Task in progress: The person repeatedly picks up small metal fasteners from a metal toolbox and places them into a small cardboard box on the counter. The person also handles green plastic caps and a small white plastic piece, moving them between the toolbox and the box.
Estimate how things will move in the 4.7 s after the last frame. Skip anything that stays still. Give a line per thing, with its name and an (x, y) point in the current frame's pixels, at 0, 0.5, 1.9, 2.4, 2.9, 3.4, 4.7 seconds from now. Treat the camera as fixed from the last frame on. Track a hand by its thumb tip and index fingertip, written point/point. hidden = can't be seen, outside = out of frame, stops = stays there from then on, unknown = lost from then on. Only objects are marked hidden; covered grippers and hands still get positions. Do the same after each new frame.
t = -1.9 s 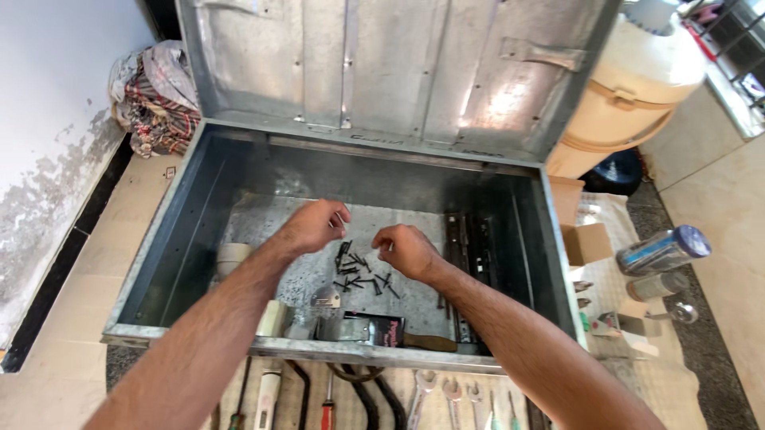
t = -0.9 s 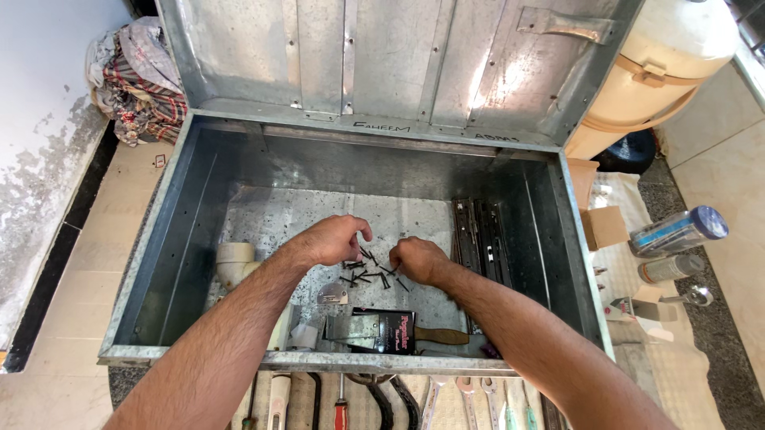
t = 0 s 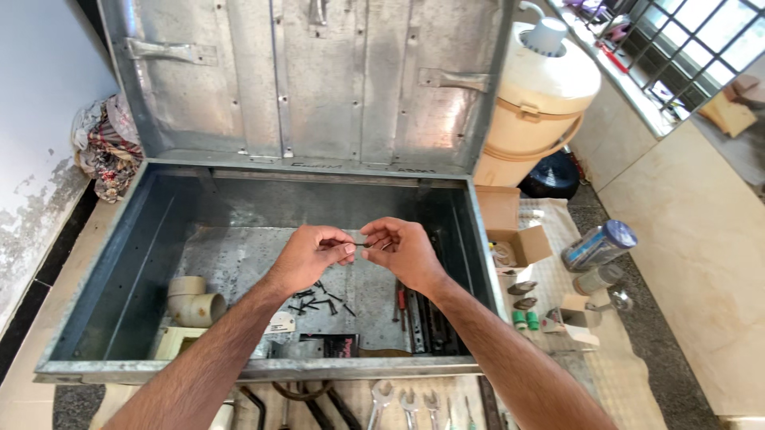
small black screw: (361, 245) (482, 264) (604, 308) hidden hidden hidden hidden
small black screw: (335, 297) (335, 297) (335, 297) (335, 297) (335, 297) (335, 297) (306, 253)
left hand: (353, 248)/(355, 247) (468, 268)/(467, 270) (585, 330)/(586, 296) (540, 296)/(546, 264) (344, 255)/(350, 242) (279, 262)/(295, 250) (303, 258)/(301, 252)
right hand: (365, 254)/(364, 236) (477, 267)/(476, 254) (584, 303)/(583, 294) (553, 265)/(553, 257) (384, 246)/(384, 239) (324, 265)/(324, 257) (305, 259)/(309, 252)

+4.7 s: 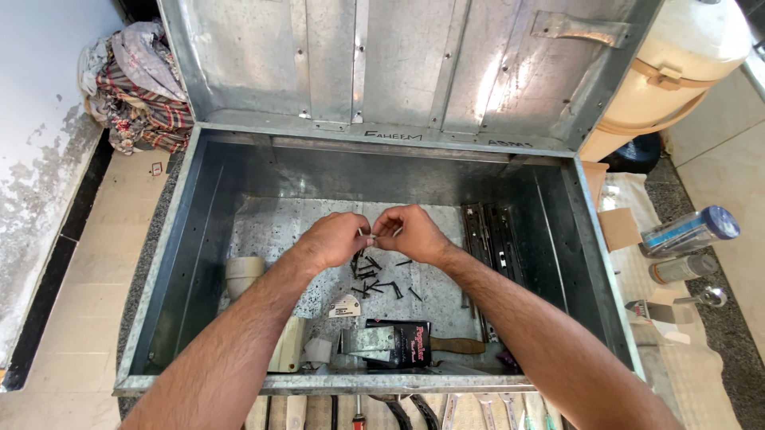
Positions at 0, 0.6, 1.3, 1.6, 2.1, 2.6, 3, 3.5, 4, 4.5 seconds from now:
small black screw: (372, 236) (408, 211) (703, 298) (678, 311) (645, 309) hidden hidden hidden hidden hidden
left hand: (372, 243)/(366, 234) (405, 217)/(406, 218) (715, 324)/(698, 307) (689, 336)/(682, 312) (643, 331)/(640, 309) (664, 335)/(662, 311) (688, 337)/(687, 316) (449, 256)/(448, 246) (389, 242)/(394, 231) (393, 242)/(399, 228)
right hand: (373, 244)/(376, 236) (415, 214)/(412, 203) (732, 300)/(720, 288) (695, 316)/(690, 306) (657, 313)/(651, 304) (678, 313)/(673, 303) (679, 295)/(674, 283) (492, 260)/(490, 249) (420, 252)/(413, 252) (409, 267)/(407, 257)

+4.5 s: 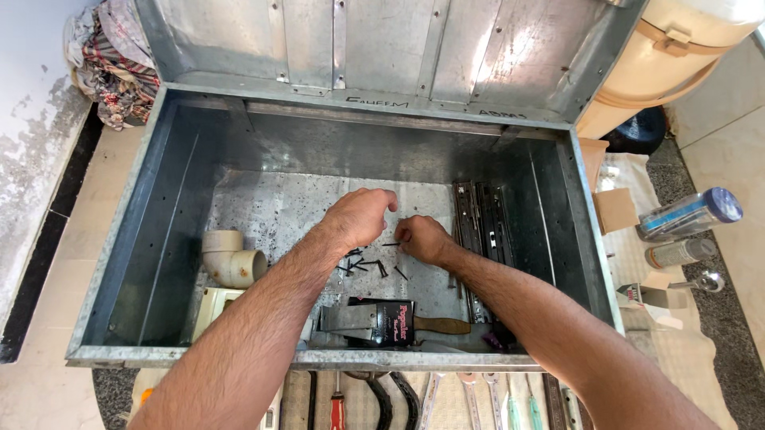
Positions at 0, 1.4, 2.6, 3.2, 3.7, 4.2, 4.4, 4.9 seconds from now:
thin black screw: (390, 245) (481, 210) (663, 310) hidden hidden hidden hidden hidden
left hand: (383, 225)/(391, 209) (478, 222)/(480, 217) (667, 346)/(667, 317) (685, 340)/(692, 314) (597, 290)/(601, 276) (373, 230)/(374, 218) (372, 240)/(374, 229) (379, 269)/(383, 250)
right hand: (403, 251)/(401, 241) (487, 228)/(488, 210) (667, 317)/(667, 300) (686, 304)/(686, 293) (638, 262)/(635, 250) (413, 240)/(409, 229) (404, 250)/(401, 239) (414, 284)/(413, 271)

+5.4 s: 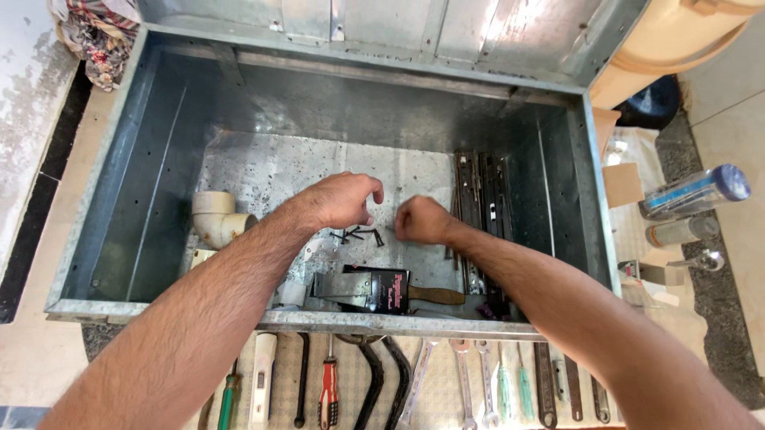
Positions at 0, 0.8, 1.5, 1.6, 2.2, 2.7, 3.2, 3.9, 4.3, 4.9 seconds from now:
slender black screw: (393, 229) (426, 165) (655, 238) (717, 266) (727, 326) hidden hidden hidden hidden hidden
left hand: (372, 225)/(376, 204) (405, 164)/(404, 160) (602, 225)/(598, 205) (655, 248)/(652, 227) (721, 346)/(742, 316) (680, 324)/(689, 291) (732, 327)/(740, 299) (386, 206)/(384, 192) (334, 203)/(340, 184) (332, 202)/(342, 175)
right hand: (402, 230)/(400, 233) (421, 172)/(428, 157) (611, 232)/(601, 216) (662, 250)/(652, 233) (704, 314)/(695, 307) (669, 294)/(667, 286) (716, 282)/(712, 273) (439, 215)/(442, 197) (389, 210)/(384, 202) (372, 231)/(376, 220)

